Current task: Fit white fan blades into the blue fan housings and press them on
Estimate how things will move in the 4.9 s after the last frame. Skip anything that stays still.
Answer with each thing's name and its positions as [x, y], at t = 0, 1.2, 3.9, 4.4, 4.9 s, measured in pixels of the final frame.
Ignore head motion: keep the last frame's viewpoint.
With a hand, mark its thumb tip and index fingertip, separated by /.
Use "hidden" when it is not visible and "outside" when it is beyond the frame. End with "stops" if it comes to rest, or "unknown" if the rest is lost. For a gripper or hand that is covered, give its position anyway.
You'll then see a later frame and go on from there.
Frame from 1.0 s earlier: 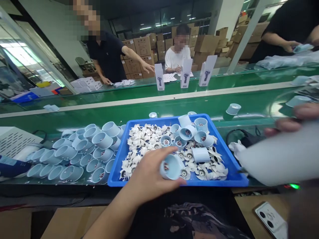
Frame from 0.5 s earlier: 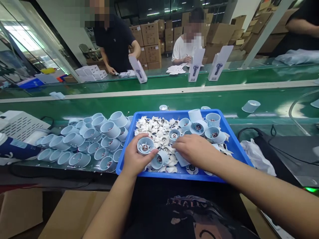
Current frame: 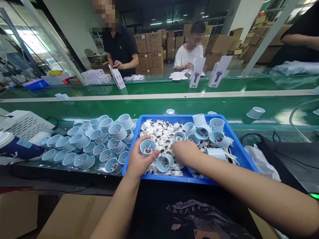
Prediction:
light blue fan housing: [148, 147] [184, 160] [244, 176] [227, 163] [145, 140]
left hand: [159, 149]/[151, 138] [189, 166]/[190, 147] [265, 191]/[252, 172] [240, 185]/[230, 150] [155, 146]/[141, 130]
right hand: [173, 155]/[176, 151] [202, 161]/[194, 154] unknown

